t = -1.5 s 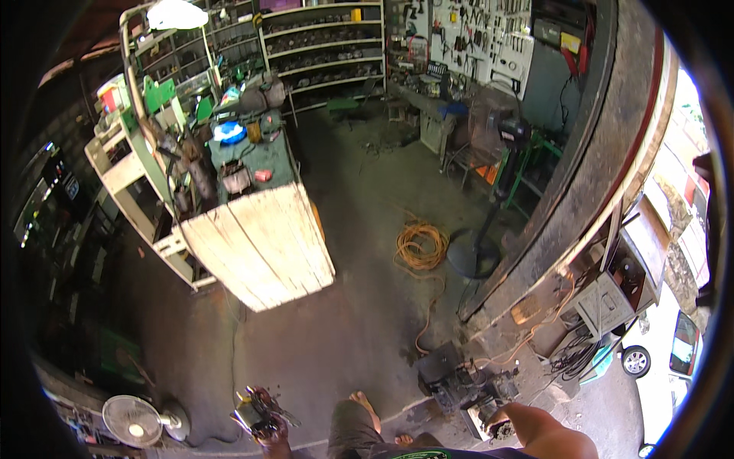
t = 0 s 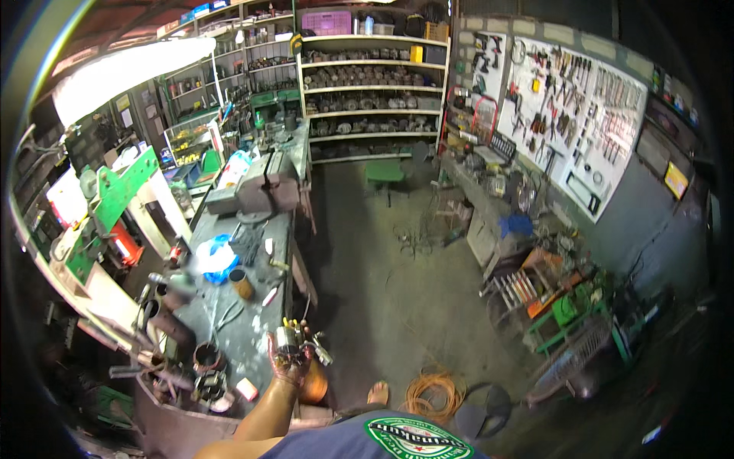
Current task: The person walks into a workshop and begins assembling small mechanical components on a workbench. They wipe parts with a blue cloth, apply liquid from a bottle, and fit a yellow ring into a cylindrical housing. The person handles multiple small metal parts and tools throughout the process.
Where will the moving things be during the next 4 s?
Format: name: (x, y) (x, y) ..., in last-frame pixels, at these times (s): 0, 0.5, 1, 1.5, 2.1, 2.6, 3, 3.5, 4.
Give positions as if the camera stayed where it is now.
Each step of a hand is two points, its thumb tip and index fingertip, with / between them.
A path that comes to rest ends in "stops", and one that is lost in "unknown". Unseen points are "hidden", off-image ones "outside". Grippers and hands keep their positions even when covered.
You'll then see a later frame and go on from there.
bunch of small metal parts with silver cylinder and yellow pieces: (294, 342) (323, 228) (323, 178) (304, 153) (294, 154) (283, 151) (296, 156) (293, 155) (283, 147)
silver starter motor housing: hidden hidden hidden hidden (372, 135) (297, 130) (281, 139) stops
black starter motor body with gear: hidden hidden hidden hidden (384, 130) (311, 117) (285, 123) (288, 117) (294, 138)
left hand: (263, 332)/(287, 321) (300, 223)/(321, 213) (307, 176)/(321, 169) (290, 154)/(299, 146) (284, 157)/(286, 150) (277, 155)/(275, 150) (292, 159)/(285, 157) (289, 157)/(283, 155) (274, 148)/(276, 145)
right hand: (445, 420)/(452, 420) (453, 315)/(461, 326) (449, 241)/(457, 252) (413, 182)/(422, 191) (374, 134)/(377, 136) (308, 119)/(307, 121) (286, 128)/(288, 129) (281, 118)/(279, 122) (290, 136)/(293, 136)

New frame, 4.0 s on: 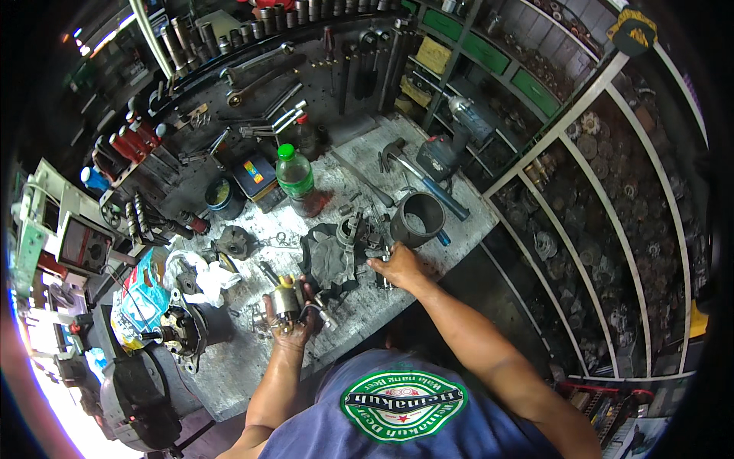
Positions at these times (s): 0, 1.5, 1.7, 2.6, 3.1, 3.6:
bunch of small metal parts with silver cylinder and yellow pieces: (288, 303) (327, 241) (325, 245) hidden hidden hidden
left hand: (257, 297)/(286, 278) (338, 249)/(314, 231) (339, 253)/(310, 227) (429, 312)/(434, 284) (442, 368)/(461, 360) (386, 385)/(402, 374)
right hand: (368, 262)/(392, 251) (333, 297)/(350, 258) (348, 300)/(360, 261) (433, 412)/(436, 413) outside outside

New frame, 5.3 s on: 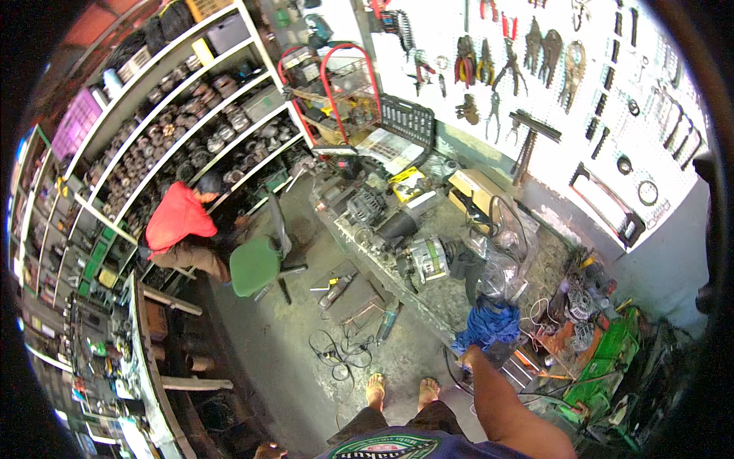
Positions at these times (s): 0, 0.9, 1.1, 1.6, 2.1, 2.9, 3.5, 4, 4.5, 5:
blue cloth: (490, 326) (401, 391) outside outside outside outside outside outside outside outside
left hand: (283, 448)/(283, 442) (309, 457)/(294, 445) (320, 442)/(308, 429) (291, 445)/(277, 435) outside outside/(262, 457) outside outside outside outside
right hand: (460, 356)/(463, 351) (419, 365)/(407, 361) (305, 445)/(297, 439) outside outside outside outside outside outside outside

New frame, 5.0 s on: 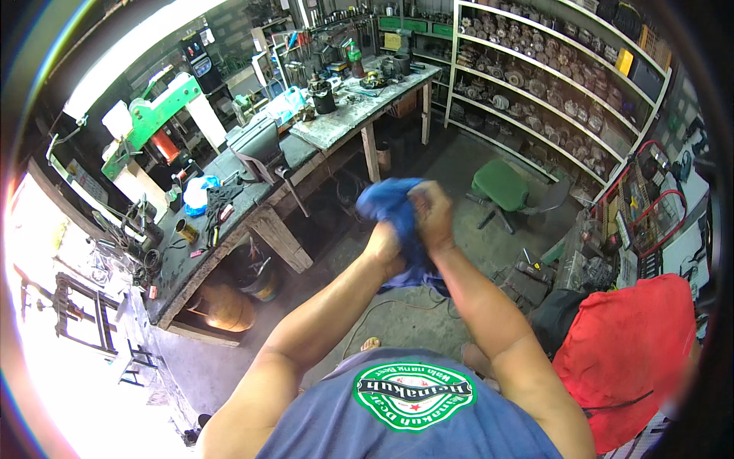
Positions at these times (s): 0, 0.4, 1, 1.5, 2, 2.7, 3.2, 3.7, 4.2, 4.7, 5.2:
blue cloth: (398, 227) (411, 241) (433, 248) (403, 272) (400, 238) (431, 283) (387, 250) (371, 241) (360, 257) (380, 250) (433, 264)
left hand: (399, 192)/(415, 189) (400, 238)/(412, 182) (438, 260)/(445, 221) (424, 261)/(430, 247) (403, 208)/(400, 195) (451, 279)/(458, 254) (389, 226)/(396, 209) (384, 204)/(373, 198) (382, 238)/(379, 216) (403, 250)/(402, 234) (417, 279)/(429, 247)
right hand: (417, 195)/(409, 193) (418, 207)/(413, 188) (432, 219)/(431, 200) (398, 242)/(402, 228) (407, 209)/(407, 187) (394, 274)/(395, 280) (396, 206)/(381, 213) (412, 199)/(384, 180) (374, 251)/(365, 216) (407, 222)/(398, 214) (433, 220)/(423, 218)

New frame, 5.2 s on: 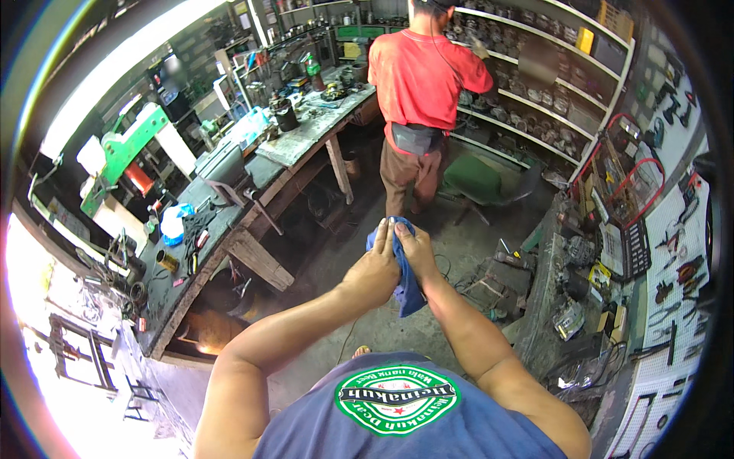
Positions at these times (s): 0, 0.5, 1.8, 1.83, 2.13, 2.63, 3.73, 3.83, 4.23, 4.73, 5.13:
blue cloth: (401, 266) (388, 319) (434, 350) (432, 352) (447, 350) (446, 333) (406, 125) (404, 119) (386, 106) (356, 94) (333, 73)
left hand: (388, 283)/(396, 250) (431, 295)/(424, 244) (306, 338)/(302, 330) (302, 339)/(298, 332) (299, 339)/(294, 334) (317, 277)/(311, 272) (393, 119)/(392, 122) (395, 113)/(392, 120) (375, 106)/(371, 110) (360, 91)/(358, 91) (336, 72)/(333, 70)
right hand: (394, 223)/(385, 222) (383, 245)/(382, 247) (444, 354)/(453, 357) (444, 356)/(453, 359) (446, 377)/(453, 385) (454, 297)/(461, 305) (409, 125)/(416, 119) (397, 121)/(401, 112) (395, 101)/(393, 101) (354, 84)/(352, 86) (344, 82)/(347, 79)

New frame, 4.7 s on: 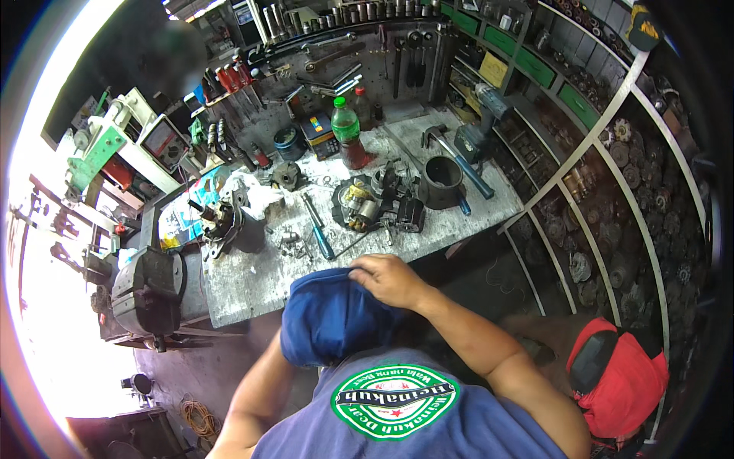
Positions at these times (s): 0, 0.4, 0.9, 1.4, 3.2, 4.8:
silver starter motor housing: (388, 184) (391, 184) (395, 175) (297, 246) (328, 229) (312, 250)
blue cloth: (333, 316) (275, 280) (290, 287) (293, 279) (310, 235) (327, 232)
left hand: (349, 308)/(356, 294) (295, 266)/(292, 251) (321, 278)/(309, 265) (311, 248)/(299, 232) (279, 235)/(285, 224) (293, 238)/(300, 213)
right hand: (353, 276)/(355, 270) (388, 194)/(408, 177) (402, 157)/(402, 158) (347, 255)/(325, 227) (314, 185)/(303, 181) (333, 224)/(320, 205)

